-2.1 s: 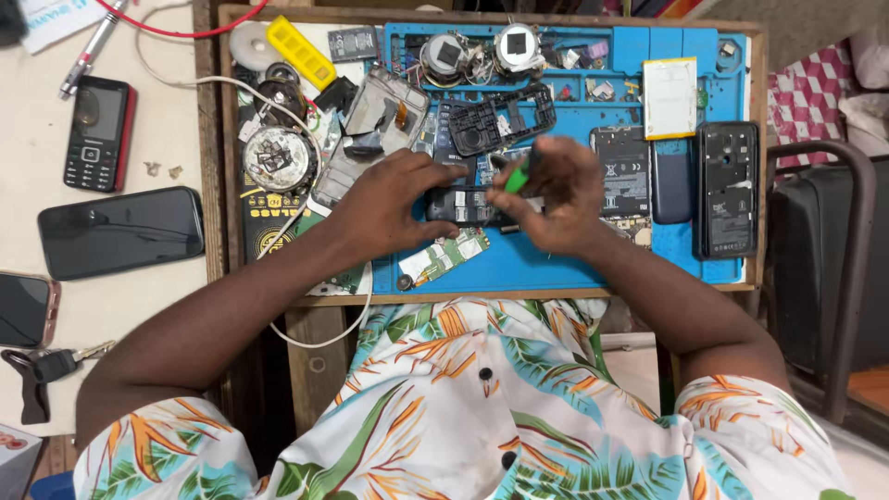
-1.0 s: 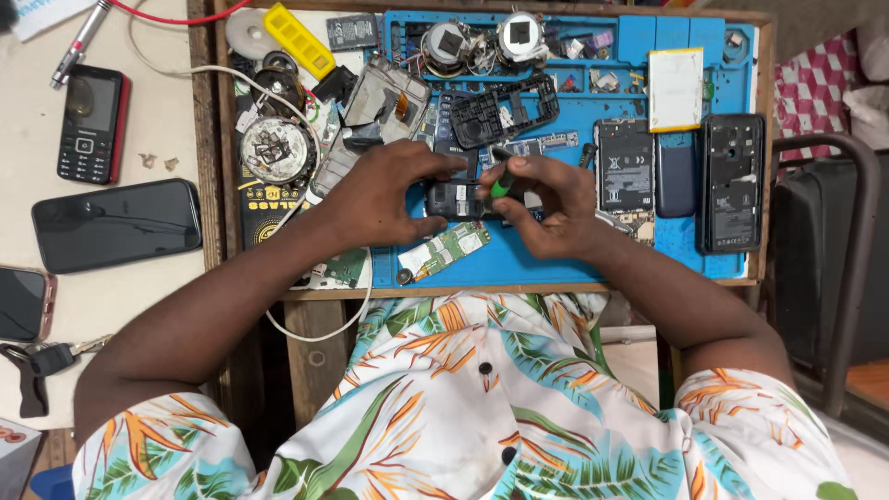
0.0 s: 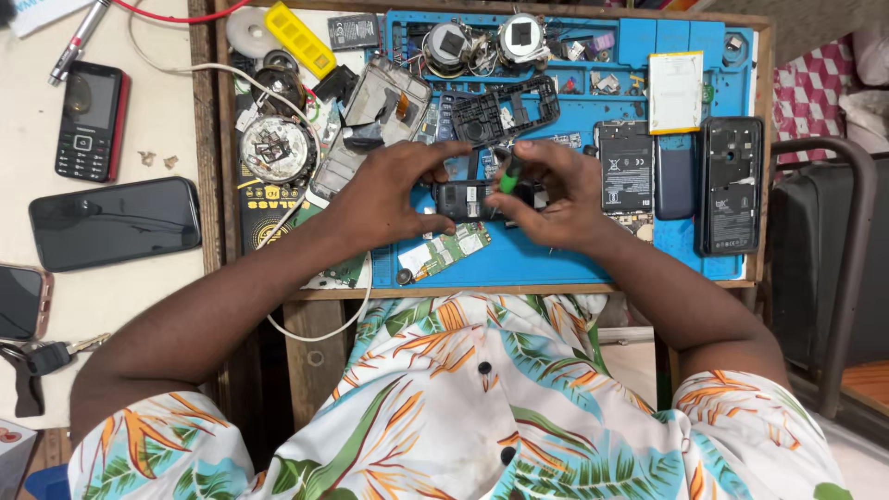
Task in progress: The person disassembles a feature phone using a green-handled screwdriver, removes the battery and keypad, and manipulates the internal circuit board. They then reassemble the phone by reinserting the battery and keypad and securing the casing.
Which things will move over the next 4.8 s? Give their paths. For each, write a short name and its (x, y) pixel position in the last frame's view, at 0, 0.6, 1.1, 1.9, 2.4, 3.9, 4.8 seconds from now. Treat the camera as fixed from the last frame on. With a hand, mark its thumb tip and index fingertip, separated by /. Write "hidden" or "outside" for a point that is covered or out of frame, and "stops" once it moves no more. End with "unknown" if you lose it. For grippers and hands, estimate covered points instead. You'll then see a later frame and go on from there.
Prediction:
green-handled screwdriver: (508, 182) (504, 192) (517, 168) (501, 190) (476, 223) (478, 215) (499, 177)
black feature phone with open back: (481, 201) (475, 205) (484, 204) (490, 210) (482, 225) (488, 223) (487, 215)
left hand: (450, 237)/(468, 146) (447, 240)/(463, 167) (455, 240)/(468, 166) (437, 224)/(467, 183) (451, 227)/(472, 209) (454, 237)/(462, 215) (458, 250)/(465, 194)
right hand: (498, 207)/(520, 150) (501, 211)/(506, 166) (511, 185)/(551, 127) (496, 213)/(522, 162) (473, 238)/(490, 207) (468, 241)/(481, 191) (492, 201)/(525, 142)

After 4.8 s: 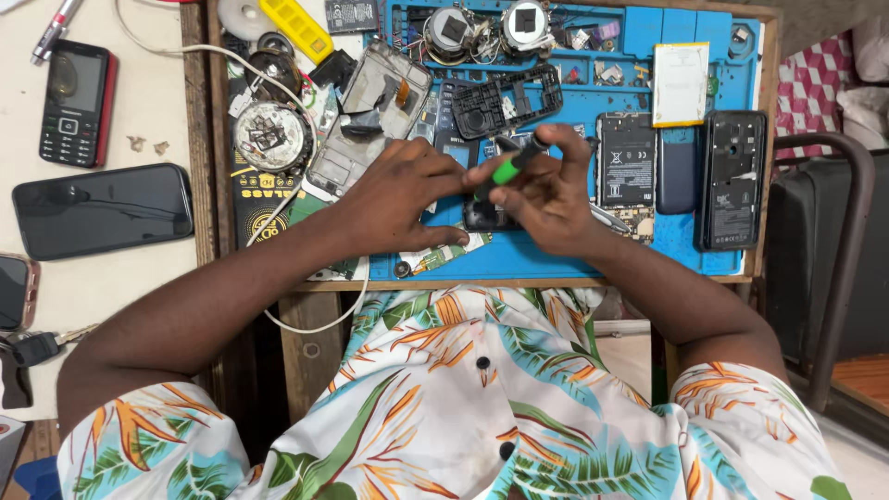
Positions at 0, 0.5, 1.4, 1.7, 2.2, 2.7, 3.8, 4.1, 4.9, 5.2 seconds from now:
green-handled screwdriver: (506, 172) (502, 178) (488, 173) (492, 176) (491, 176) (487, 183) stops
left hand: (460, 246)/(469, 188) (463, 242)/(474, 177) (468, 239)/(480, 123) (468, 239)/(483, 124) (469, 236)/(485, 123) (473, 255)/(489, 129) (458, 250)/(469, 190) (459, 248)/(474, 185) (454, 246)/(487, 162) (455, 240)/(481, 150)
right hand: (497, 197)/(534, 137) (495, 195)/(525, 160) (489, 193)/(507, 150) (486, 198)/(510, 148) (488, 196)/(508, 152) (488, 198)/(500, 164) (481, 207)/(505, 177) (481, 209)/(508, 182) (480, 206)/(511, 172) (480, 218)/(514, 183)

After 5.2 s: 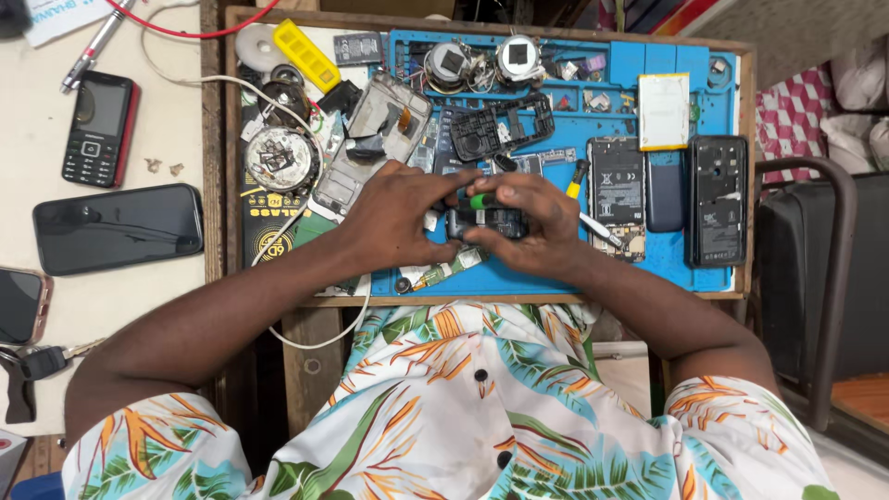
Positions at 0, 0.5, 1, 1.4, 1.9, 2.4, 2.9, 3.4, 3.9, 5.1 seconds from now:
green-handled screwdriver: (479, 201) (499, 188) (524, 177) (534, 181) (512, 188) (507, 198) (500, 218) (499, 204) hidden (512, 174)
black feature phone with open back: (486, 221) (483, 213) (480, 209) (479, 207) (460, 201) (465, 201) (465, 216) (461, 204) (472, 149) (457, 184)
left hand: (453, 255)/(475, 170) (446, 246)/(464, 175) (449, 244)/(452, 192) (441, 242)/(449, 186) (437, 226)/(438, 180) unknown
right hand: (476, 233)/(504, 196) (500, 203)/(530, 167) (525, 191)/(559, 155) (538, 186)/(535, 154) (470, 231)/(473, 202) (480, 230)/(477, 214) (477, 244)/(475, 227) (473, 234)/(474, 217) (479, 189)/(486, 175) (474, 223)/(477, 207)

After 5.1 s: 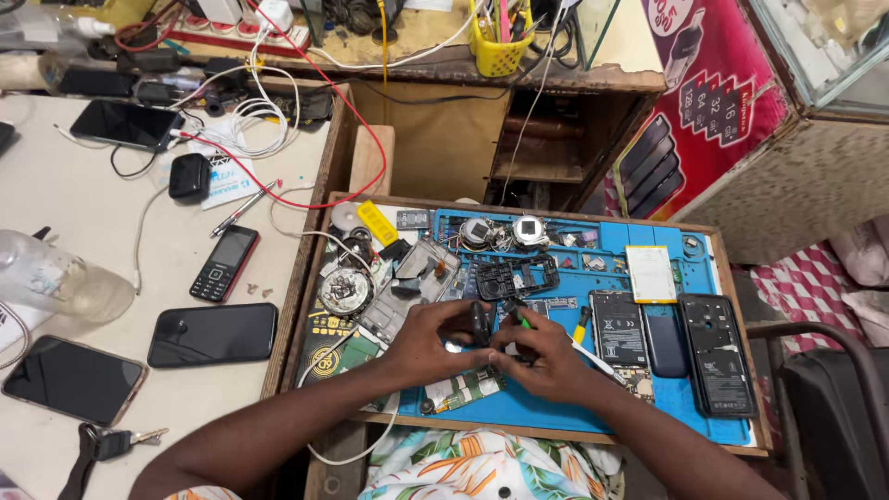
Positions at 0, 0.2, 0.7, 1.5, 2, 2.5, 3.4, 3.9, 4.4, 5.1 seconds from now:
green-handled screwdriver: (524, 321) (522, 319) (527, 315) (536, 306) (535, 313) (532, 311) (527, 315) (536, 309) (522, 311) (520, 308)
black feature phone with open back: (481, 326) (482, 327) (486, 346) (480, 354) (485, 361) (488, 364) (487, 355) (487, 351) (490, 352) (492, 344)
left hand: (490, 360)/(489, 312) (494, 359)/(492, 316) (491, 371)/(492, 310) (488, 354)/(498, 316) (490, 356)/(493, 317) (491, 359)/(490, 313) (487, 360)/(484, 317) (487, 367)/(490, 309) (490, 385)/(499, 303) (497, 383)/(497, 307)
right hand: (495, 360)/(498, 347) (499, 359)/(501, 346) (510, 336)/(505, 315) (498, 358)/(502, 313) (497, 357)/(497, 310) (499, 352)/(495, 308) (499, 343)/(492, 305) (497, 343)/(498, 311) (501, 346)/(499, 328) (504, 343)/(500, 318)

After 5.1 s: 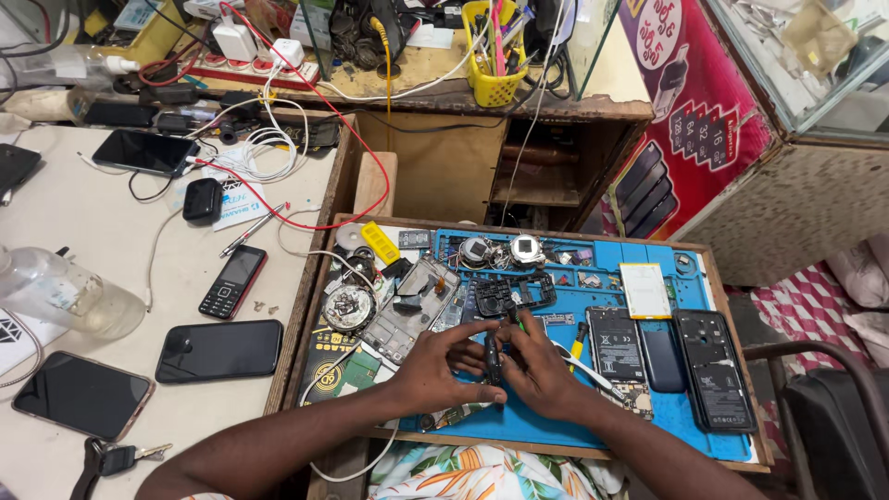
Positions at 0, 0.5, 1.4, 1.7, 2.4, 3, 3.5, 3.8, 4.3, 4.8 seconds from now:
left hand: (498, 400)/(498, 325) (489, 388)/(490, 332) (488, 386)/(491, 334) (491, 387)/(493, 332) (481, 370)/(489, 319) (477, 347)/(491, 307) (477, 359)/(498, 315) (492, 396)/(498, 327) (491, 389)/(498, 327) (497, 394)/(506, 333)

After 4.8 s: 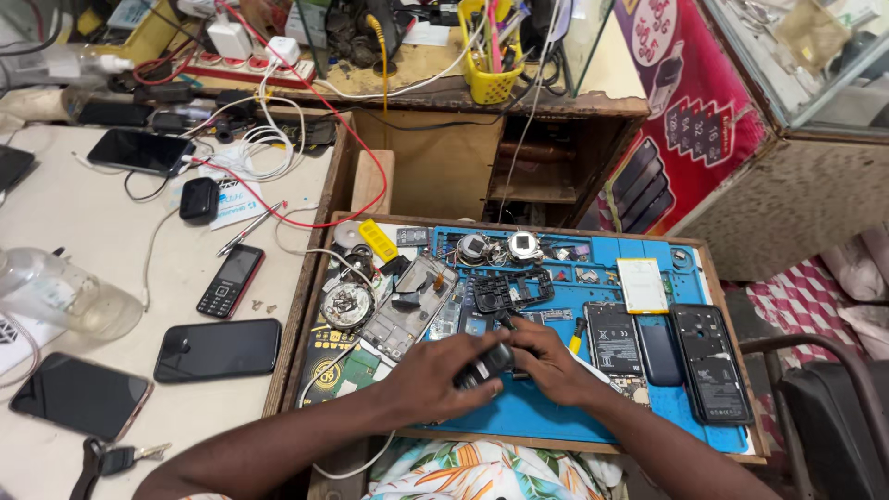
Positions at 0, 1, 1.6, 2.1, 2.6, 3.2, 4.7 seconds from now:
green-handled screwdriver: hidden (525, 332) (525, 327) (503, 330) hidden hidden (525, 357)
black feature phone with open back: (482, 367) (473, 352) (470, 343) (470, 345) (469, 345) (463, 354) (458, 372)
left hand: (494, 389)/(503, 329) (476, 338)/(497, 337) (475, 333)/(493, 325) (479, 341)/(494, 334) (472, 328)/(489, 323) (472, 337)/(488, 336) (481, 346)/(494, 359)
right hand: (506, 352)/(498, 348) (532, 319)/(527, 323) (537, 337)/(516, 321) (508, 340)/(493, 317) (507, 348)/(485, 318) (507, 350)/(489, 332) (494, 365)/(499, 349)

